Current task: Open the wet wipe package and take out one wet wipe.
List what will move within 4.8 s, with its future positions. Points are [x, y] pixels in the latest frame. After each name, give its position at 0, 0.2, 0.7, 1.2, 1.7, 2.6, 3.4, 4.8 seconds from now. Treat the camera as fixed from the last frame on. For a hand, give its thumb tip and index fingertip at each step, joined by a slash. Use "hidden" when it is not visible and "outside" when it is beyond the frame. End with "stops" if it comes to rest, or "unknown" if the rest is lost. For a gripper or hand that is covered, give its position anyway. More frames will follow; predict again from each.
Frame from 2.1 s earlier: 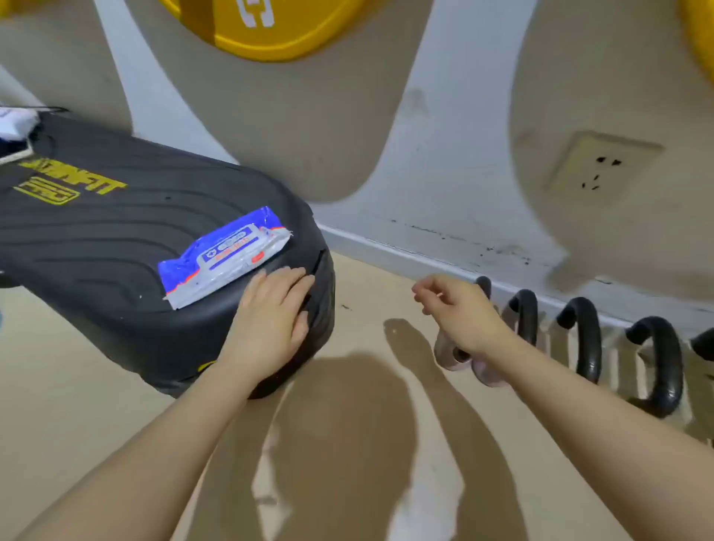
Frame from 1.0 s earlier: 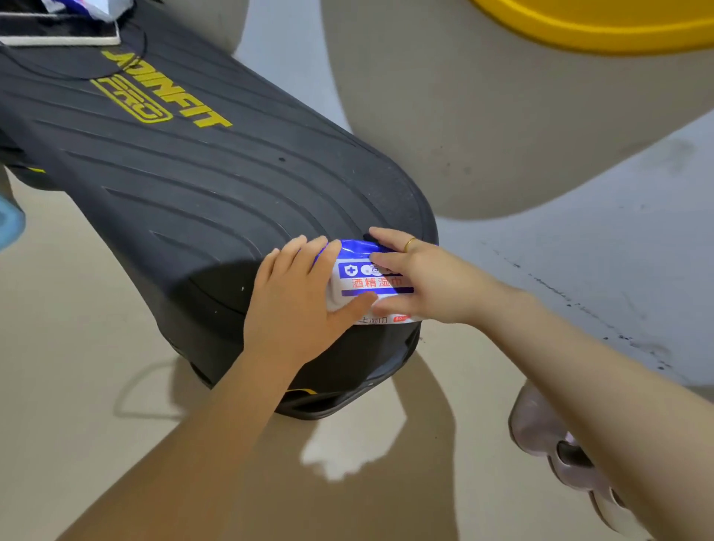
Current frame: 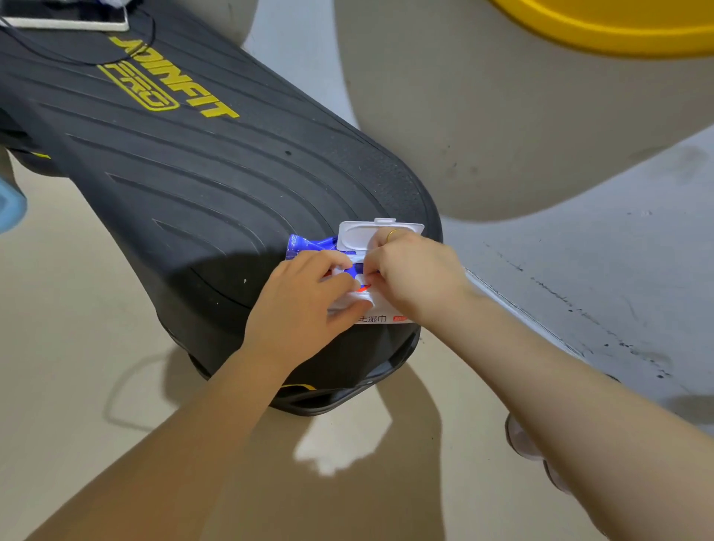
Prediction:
blue and white wet wipe package: [357, 279] [356, 280] [366, 280] [362, 281] [362, 281] [366, 280] [360, 274] [372, 250]
white wet wipe: hidden hidden hidden hidden [369, 275] [370, 266] [422, 262] [555, 411]
left hand: [366, 303]/[348, 291] [366, 301]/[351, 287] [366, 302]/[353, 284] [365, 300]/[355, 284] [366, 301]/[354, 285] [361, 301]/[360, 280] [355, 295]/[347, 274] [569, 428]/[543, 430]
right hand: [376, 265]/[367, 264] [377, 264]/[371, 263] [389, 273]/[386, 281] [380, 265]/[380, 269] [378, 265]/[378, 264] [381, 260]/[377, 273] [451, 240]/[444, 237] [568, 384]/[565, 382]

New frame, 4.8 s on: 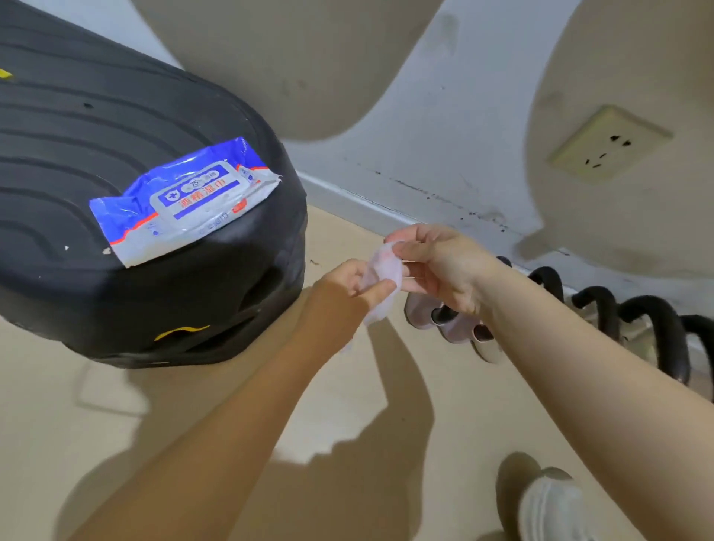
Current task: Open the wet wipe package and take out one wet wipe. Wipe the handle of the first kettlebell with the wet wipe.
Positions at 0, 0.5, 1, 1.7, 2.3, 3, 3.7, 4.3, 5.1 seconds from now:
white wet wipe: [384, 273] [476, 290] [517, 224] [459, 268] [448, 287] [445, 254] [470, 249] [473, 280] [453, 280]
left hand: [395, 282]/[378, 290] [469, 260]/[476, 273] [478, 279]/[466, 273] [471, 299]/[471, 298] [473, 313]/[472, 315] [468, 294]/[466, 302] [465, 301]/[471, 296] [448, 302]/[472, 297] [437, 307]/[443, 310]
right hand: [392, 250]/[383, 248] [477, 254]/[456, 274] [514, 217]/[514, 226] [464, 255]/[464, 268] [459, 277]/[459, 283] [454, 266]/[443, 258] [462, 245]/[474, 232] [466, 281]/[448, 283] [440, 298]/[440, 274]

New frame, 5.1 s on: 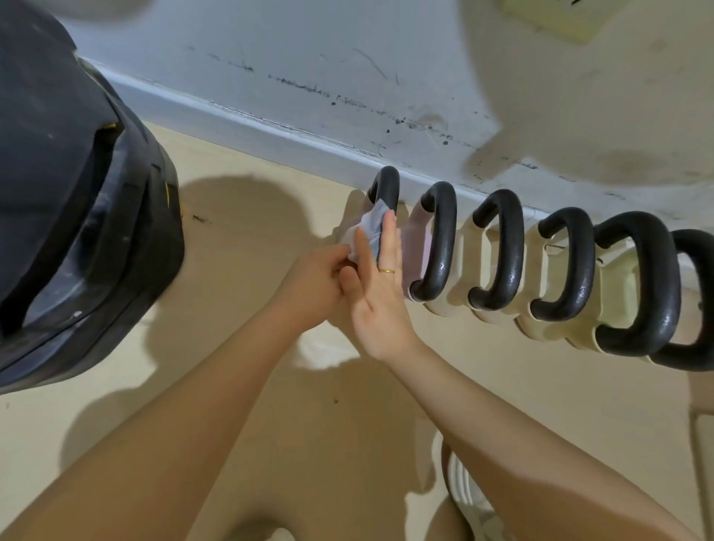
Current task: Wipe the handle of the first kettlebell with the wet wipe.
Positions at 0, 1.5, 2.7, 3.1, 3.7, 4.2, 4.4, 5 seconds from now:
white wet wipe: [368, 229] [379, 251] [383, 225] [370, 197] [363, 199] [373, 184] [401, 184] [493, 238]
left hand: [351, 270]/[363, 271] [294, 272]/[309, 259] [345, 261]/[371, 261] [373, 247]/[397, 229] [386, 249]/[387, 229] [385, 250]/[389, 219] [382, 246]/[384, 218] [429, 240]/[428, 204]
right hand: [348, 259]/[353, 220] [368, 300]/[355, 300] [367, 234]/[383, 193] [345, 184]/[400, 150] [368, 215]/[364, 204] [379, 161]/[373, 179] [379, 204]/[368, 202] [511, 219]/[490, 215]

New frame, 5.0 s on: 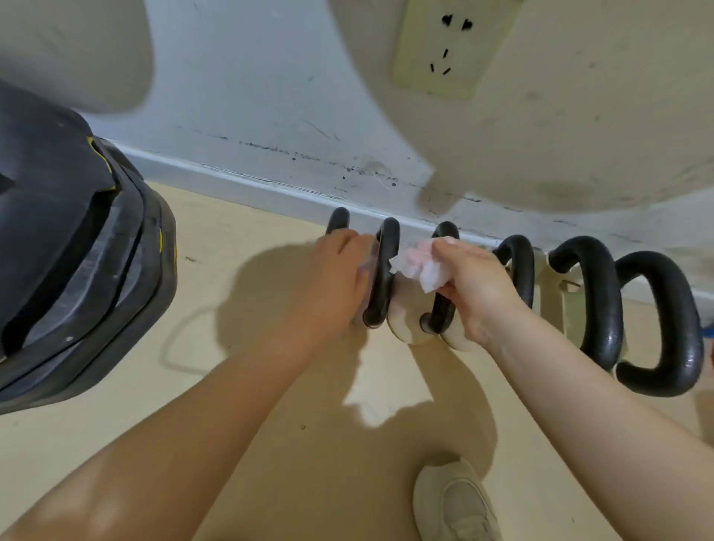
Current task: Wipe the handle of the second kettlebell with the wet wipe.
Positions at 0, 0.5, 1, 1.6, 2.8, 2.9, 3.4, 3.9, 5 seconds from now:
white wet wipe: [421, 264] [432, 195] hidden hidden [386, 243] [394, 264] [399, 282] [391, 313] [357, 277]
left hand: [363, 268]/[364, 237] [406, 262]/[390, 264] [385, 298]/[380, 301] [391, 287]/[385, 298] [390, 300]/[387, 295] [388, 301]/[389, 294] [364, 260]/[394, 276] [350, 270]/[388, 286] [320, 257]/[350, 303]
right hand: [433, 247]/[417, 244] [428, 202]/[421, 184] [369, 241]/[368, 255] [369, 221]/[357, 237] [397, 249]/[386, 258] [390, 260]/[379, 275] [384, 292]/[372, 290] [367, 320]/[370, 320] [357, 299]/[379, 307]

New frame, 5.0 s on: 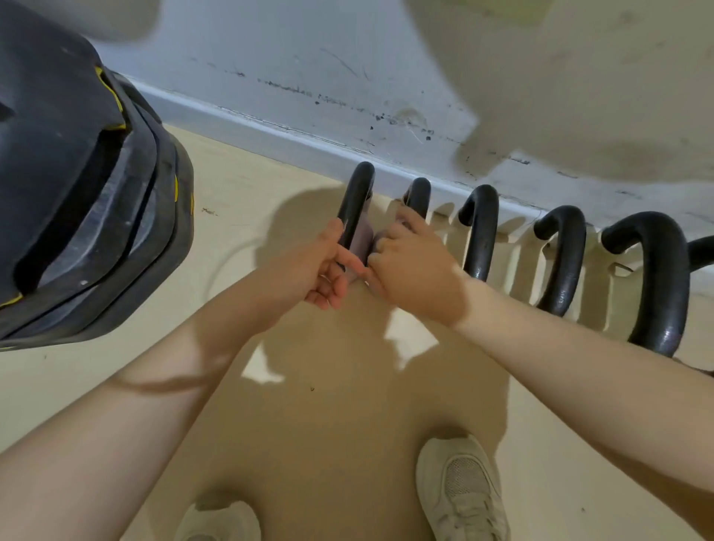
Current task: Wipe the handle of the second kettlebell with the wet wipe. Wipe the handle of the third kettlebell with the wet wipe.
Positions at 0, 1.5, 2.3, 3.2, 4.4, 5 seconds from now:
white wet wipe: [377, 242] hidden [435, 256] [554, 278] [444, 226] [444, 237]
left hand: [337, 216]/[366, 269] [386, 282]/[395, 258] [426, 235]/[428, 226] [462, 215]/[466, 205] [478, 264]/[460, 274] [478, 265]/[464, 270]
right hand: [375, 266]/[398, 276] [387, 270]/[405, 222] [437, 231]/[438, 205] [542, 231]/[530, 260] [493, 227]/[452, 235] [479, 251]/[450, 257]

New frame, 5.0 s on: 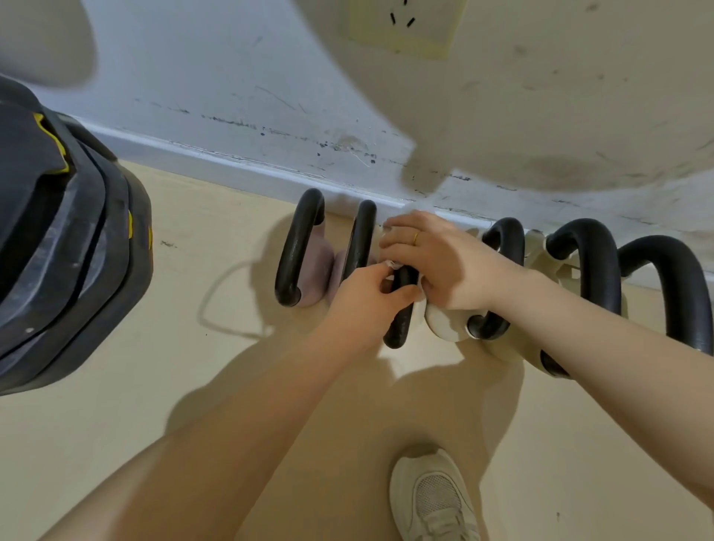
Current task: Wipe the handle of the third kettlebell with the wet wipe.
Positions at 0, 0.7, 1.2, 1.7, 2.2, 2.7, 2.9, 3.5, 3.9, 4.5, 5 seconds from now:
white wet wipe: [388, 259] [404, 224] [393, 237] [403, 224] [414, 256] [406, 303] [412, 298] [396, 349] [392, 307] [422, 298] [409, 259]
left hand: [422, 284]/[411, 289] [428, 275]/[421, 284] [426, 283]/[415, 295] [427, 290]/[412, 300] [418, 317]/[414, 292] [407, 322]/[398, 275] [400, 328]/[415, 320] [376, 238]/[411, 276] [376, 263]/[417, 277] [412, 255]/[420, 273] [376, 248]/[421, 275]
right hand: [419, 271]/[397, 276] [424, 222]/[413, 236] [404, 233]/[410, 239] [400, 205]/[399, 221] [410, 242]/[409, 257] [391, 316]/[396, 303] [405, 299]/[392, 316] [402, 333]/[422, 329] [418, 318]/[393, 295] [411, 299]/[409, 285] [404, 287]/[398, 254]

